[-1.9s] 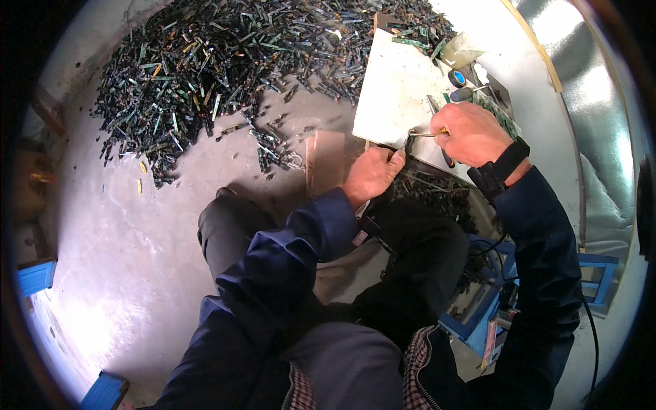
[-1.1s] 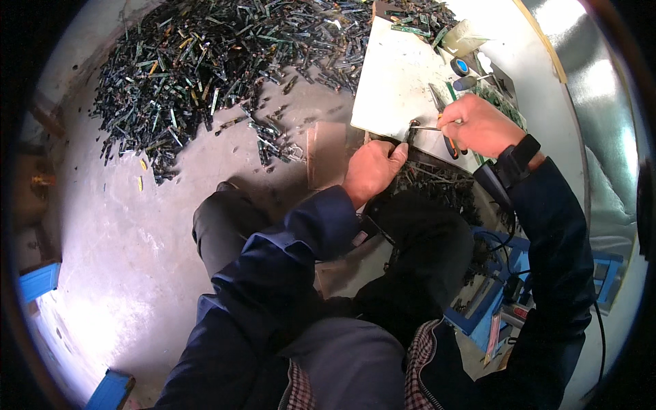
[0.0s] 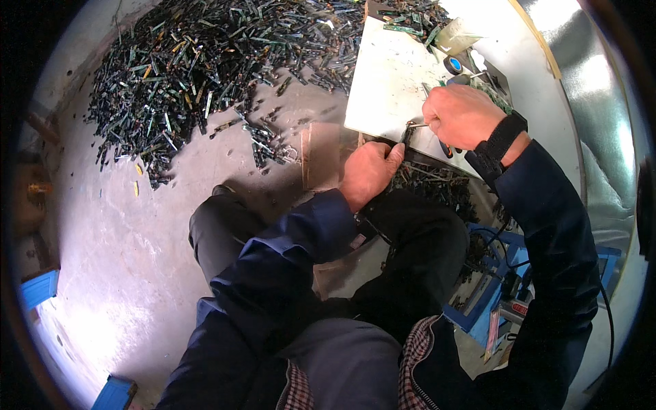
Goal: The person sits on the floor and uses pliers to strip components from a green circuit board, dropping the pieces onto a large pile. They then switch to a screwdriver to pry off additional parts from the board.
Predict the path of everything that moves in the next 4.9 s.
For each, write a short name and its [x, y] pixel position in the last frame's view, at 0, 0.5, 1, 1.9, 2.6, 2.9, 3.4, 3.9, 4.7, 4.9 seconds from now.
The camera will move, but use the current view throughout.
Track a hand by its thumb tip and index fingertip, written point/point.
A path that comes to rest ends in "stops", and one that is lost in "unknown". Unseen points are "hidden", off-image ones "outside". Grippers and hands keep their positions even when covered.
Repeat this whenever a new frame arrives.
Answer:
yellow and black screwdriver: [424, 124] [426, 124] [459, 123] [450, 142] [441, 134] [445, 137] [443, 138] [431, 129] [455, 139] [449, 144]
green circuit board strip with black casing: [407, 136] [403, 135] [410, 140] [413, 140] [417, 144] [418, 146] [421, 149] [416, 147] [410, 142] [410, 141]
left hand: [403, 147]/[387, 165] [401, 147]/[388, 164] [403, 150]/[387, 165] [406, 152]/[390, 167] [412, 154]/[393, 170] [412, 157]/[394, 170] [415, 158]/[395, 173] [414, 157]/[395, 172] [403, 152]/[384, 165] [405, 153]/[385, 167]
right hand: [442, 118]/[443, 121] [433, 120]/[438, 124] [454, 127]/[453, 130] [461, 146]/[459, 145] [459, 131]/[457, 132] [465, 136]/[461, 138] [458, 132]/[457, 131] [452, 118]/[452, 120] [465, 144]/[466, 149] [459, 148]/[458, 148]

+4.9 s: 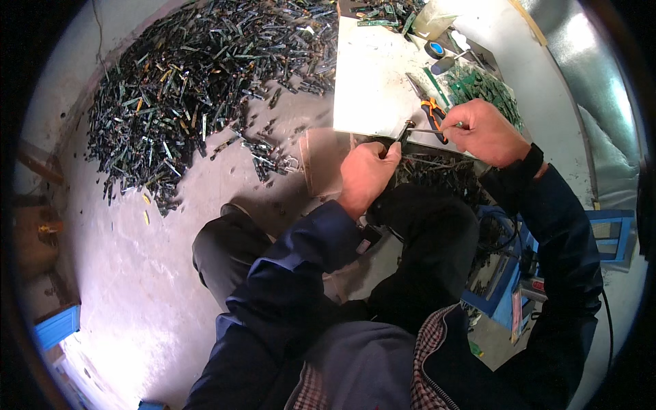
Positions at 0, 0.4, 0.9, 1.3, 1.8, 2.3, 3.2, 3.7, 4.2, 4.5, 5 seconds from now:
yellow and black screwdriver: [441, 131] [436, 135] [446, 132] [442, 139] [452, 142] [447, 146] [418, 164] [413, 163] [412, 163] [415, 170] [407, 153]
left hand: [399, 147]/[382, 163] [401, 147]/[386, 163] [399, 147]/[385, 164] [402, 148]/[386, 165] [408, 151]/[391, 166] [407, 148]/[395, 171] [397, 154]/[391, 178] [393, 144]/[379, 167] [393, 146]/[380, 171] [398, 148]/[386, 174] [390, 145]/[379, 170]
right hand: [451, 133]/[451, 133] [447, 135]/[449, 136] [454, 134]/[452, 133] [450, 138]/[451, 139] [452, 144]/[453, 147] [452, 150]/[453, 148] [426, 171]/[418, 161] [417, 175]/[412, 159] [417, 169]/[410, 157] [425, 166]/[413, 156] [410, 172]/[410, 155]

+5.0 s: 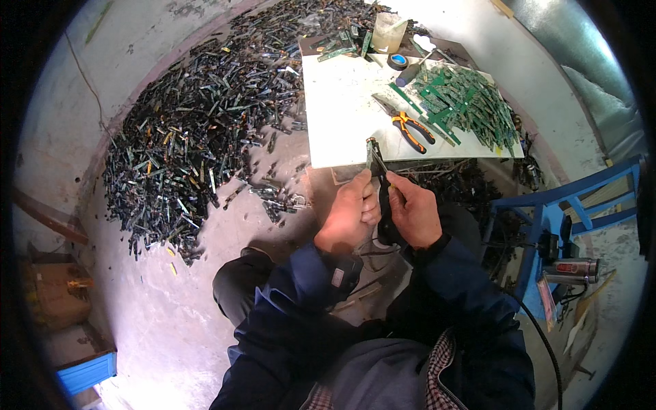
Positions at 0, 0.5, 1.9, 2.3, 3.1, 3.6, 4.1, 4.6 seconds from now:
yellow and black screwdriver: [386, 172] [396, 185] [391, 182] [387, 173] [394, 183] [385, 173] [397, 164] [408, 131]
green circuit board strip with black casing: [371, 156] [371, 156] [365, 155] [367, 153] [363, 159] [363, 156] [366, 158] [337, 155]
left hand: [368, 169]/[362, 195] [368, 169]/[361, 192] [359, 168]/[356, 190] [367, 166]/[361, 189] [354, 170]/[347, 192] [362, 169]/[358, 193] [362, 167]/[355, 189] [332, 168]/[328, 190]
right hand: [394, 190]/[391, 173] [404, 182]/[394, 174] [399, 177]/[390, 172] [389, 181]/[389, 169] [403, 178]/[392, 173] [390, 183]/[389, 170] [406, 175]/[399, 163] [410, 148]/[403, 135]

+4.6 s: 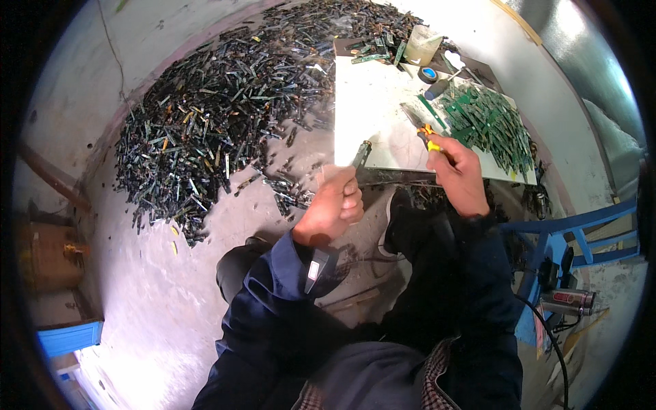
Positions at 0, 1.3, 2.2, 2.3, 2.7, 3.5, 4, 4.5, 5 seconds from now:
yellow and black screwdriver: [430, 143] [398, 120] stops
green circuit board strip with black casing: [361, 157] [377, 171] [378, 179] [379, 181] [375, 190] [376, 182] [378, 177] [386, 177] [387, 167]
left hand: [354, 169]/[347, 189] [361, 164]/[370, 199] [373, 173]/[372, 203] [372, 170]/[377, 198] [371, 171]/[379, 202] [363, 162]/[379, 202] [367, 166]/[376, 197] [382, 171]/[386, 198] [394, 169]/[398, 191]
right hand: [431, 160]/[426, 146] [373, 162]/[378, 148] [385, 171]/[385, 161] [385, 173]/[385, 160] [387, 175]/[376, 159] [377, 166]/[364, 154] [375, 166]/[369, 153] [387, 167]/[376, 151] [385, 157]/[381, 147]

